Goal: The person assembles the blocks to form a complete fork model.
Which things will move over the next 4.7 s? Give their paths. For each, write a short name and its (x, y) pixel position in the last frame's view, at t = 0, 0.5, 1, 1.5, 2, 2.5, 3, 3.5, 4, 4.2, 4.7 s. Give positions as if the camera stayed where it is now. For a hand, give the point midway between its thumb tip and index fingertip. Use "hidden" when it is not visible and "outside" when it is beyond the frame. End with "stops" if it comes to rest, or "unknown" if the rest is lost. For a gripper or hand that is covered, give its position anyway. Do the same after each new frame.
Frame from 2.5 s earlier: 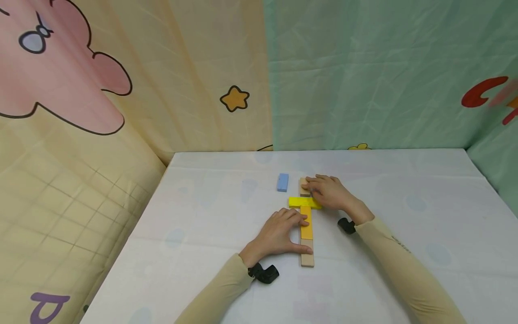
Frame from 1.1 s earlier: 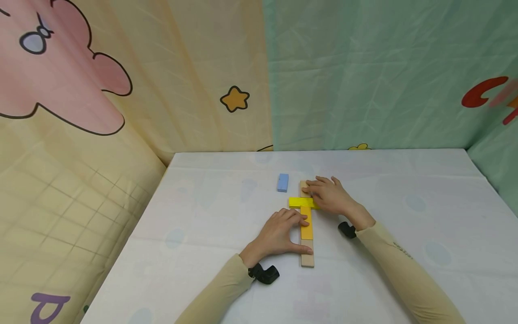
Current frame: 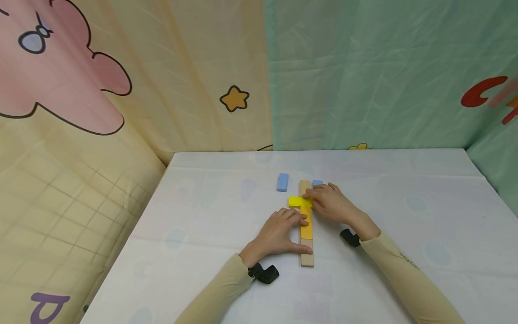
left hand: (308, 240) (308, 239) (308, 240) (309, 239) (308, 240) (307, 231) (291, 201) (281, 181) (283, 178) (286, 180) (289, 182)

